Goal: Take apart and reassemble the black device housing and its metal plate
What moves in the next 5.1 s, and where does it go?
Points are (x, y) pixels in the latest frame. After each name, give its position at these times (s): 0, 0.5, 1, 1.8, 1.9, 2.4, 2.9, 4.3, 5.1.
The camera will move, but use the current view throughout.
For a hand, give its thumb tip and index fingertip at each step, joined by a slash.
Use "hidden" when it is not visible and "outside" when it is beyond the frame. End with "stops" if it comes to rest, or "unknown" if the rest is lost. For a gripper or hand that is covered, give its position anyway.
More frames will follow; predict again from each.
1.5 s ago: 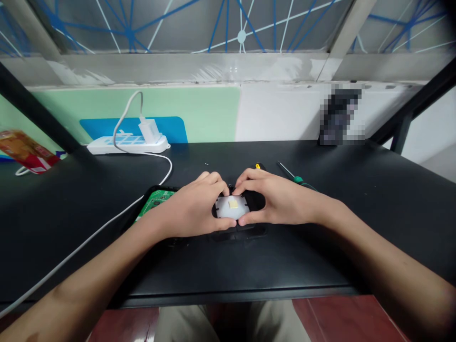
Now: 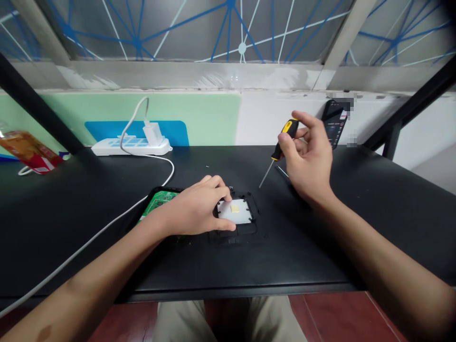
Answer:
black and yellow screwdriver: (280, 149) (264, 155) (261, 159) (271, 154) (274, 152) (273, 153) (273, 153) (266, 160) (268, 159)
small screw: hidden hidden hidden hidden hidden (241, 184) (242, 190) (241, 199) (242, 197)
right hand: (281, 137)/(289, 115) (267, 148)/(282, 127) (264, 151)/(276, 130) (279, 139)/(293, 126) (279, 138)/(295, 126) (278, 139)/(293, 127) (277, 139)/(293, 128) (268, 147)/(275, 137) (272, 144)/(280, 133)

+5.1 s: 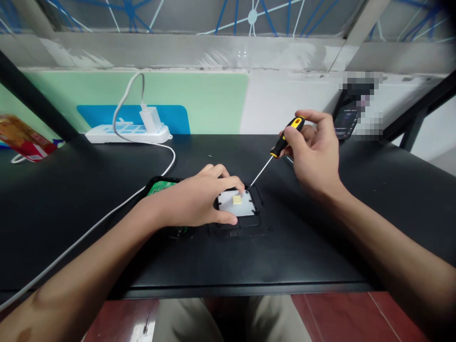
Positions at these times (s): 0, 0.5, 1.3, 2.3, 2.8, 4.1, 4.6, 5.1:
black and yellow screwdriver: (279, 147) (278, 148) (276, 147) (265, 145) (266, 144) (265, 145) (265, 148) (268, 151)
left hand: (233, 221)/(244, 197) (233, 222)/(245, 196) (232, 222)/(246, 197) (217, 248)/(240, 185) stops
right hand: (285, 129)/(295, 117) (284, 130)/(297, 111) (286, 141)/(297, 96) (283, 127)/(270, 97) (284, 119)/(269, 90) (280, 124)/(271, 96) (279, 125)/(270, 101) (264, 134)/(272, 102)

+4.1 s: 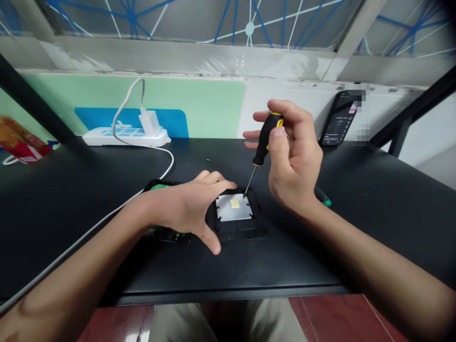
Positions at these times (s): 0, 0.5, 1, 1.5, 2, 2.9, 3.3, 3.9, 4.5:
right hand: (276, 132)/(267, 105) (275, 133)/(266, 110) (261, 141)/(268, 111) (260, 138)/(270, 114) (266, 137)/(266, 111) (280, 138)/(270, 111) (267, 140)/(268, 114) (268, 140)/(271, 114) (274, 135)/(268, 115)

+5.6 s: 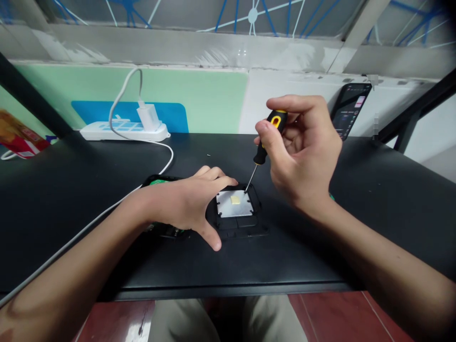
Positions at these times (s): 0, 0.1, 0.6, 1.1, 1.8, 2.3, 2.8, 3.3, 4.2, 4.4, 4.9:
black and yellow screwdriver: (264, 148) (264, 149) (279, 142) (264, 145) (281, 138) (276, 154) (276, 153) (274, 155) (277, 153) stops
small screw: hidden hidden hidden (238, 181) (243, 181) (249, 206) (251, 208) (251, 207) (252, 209) (254, 209) hidden
left hand: (218, 248)/(238, 189) (218, 249)/(238, 190) (216, 255)/(239, 180) (216, 256)/(239, 174) (217, 247)/(239, 175) (217, 240)/(238, 174) (217, 240)/(236, 175) (216, 240)/(237, 176) (224, 237)/(247, 213) (231, 236)/(251, 214) (228, 216)/(251, 213)
right hand: (261, 126)/(267, 107) (265, 127)/(268, 107) (289, 127)/(302, 90) (266, 136)/(277, 106) (300, 116)/(309, 88) (287, 127)/(285, 118) (284, 128)/(283, 120) (283, 134)/(280, 124) (284, 131)/(284, 122) stops

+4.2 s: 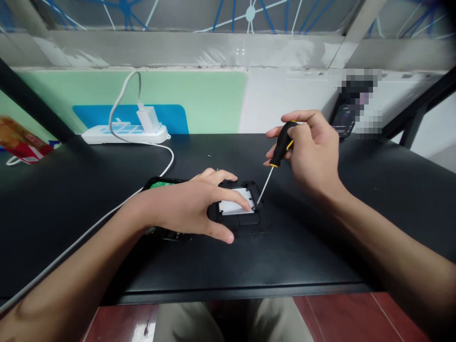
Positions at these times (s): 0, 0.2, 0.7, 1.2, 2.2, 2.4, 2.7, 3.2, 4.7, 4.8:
left hand: (226, 238)/(250, 213) (234, 237)/(253, 215) (230, 217)/(254, 214) (227, 212)/(255, 213) (223, 242)/(250, 212) (223, 240)/(244, 202) (225, 240)/(249, 184) (226, 241)/(240, 180) stops
right hand: (286, 129)/(285, 120) (284, 127)/(284, 120) (286, 129)/(283, 119) (287, 128)/(284, 118) (293, 121)/(288, 108) (287, 125)/(285, 105) (300, 126)/(284, 104) (274, 148)/(292, 108) (298, 141)/(291, 107) (291, 144)/(288, 107)

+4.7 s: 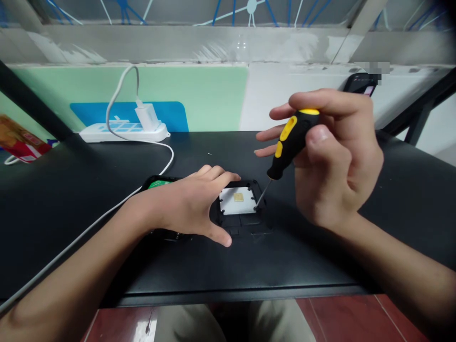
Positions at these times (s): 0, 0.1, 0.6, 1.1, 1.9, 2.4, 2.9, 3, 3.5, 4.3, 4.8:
right hand: (304, 137)/(296, 101) (296, 140)/(293, 100) (309, 135)/(297, 98) (301, 139)/(300, 102) (305, 148)/(291, 100) (302, 141)/(296, 101) (307, 138)/(298, 103) (302, 141)/(293, 101) (306, 138)/(291, 104) (298, 137)/(283, 94) (291, 140)/(295, 107)

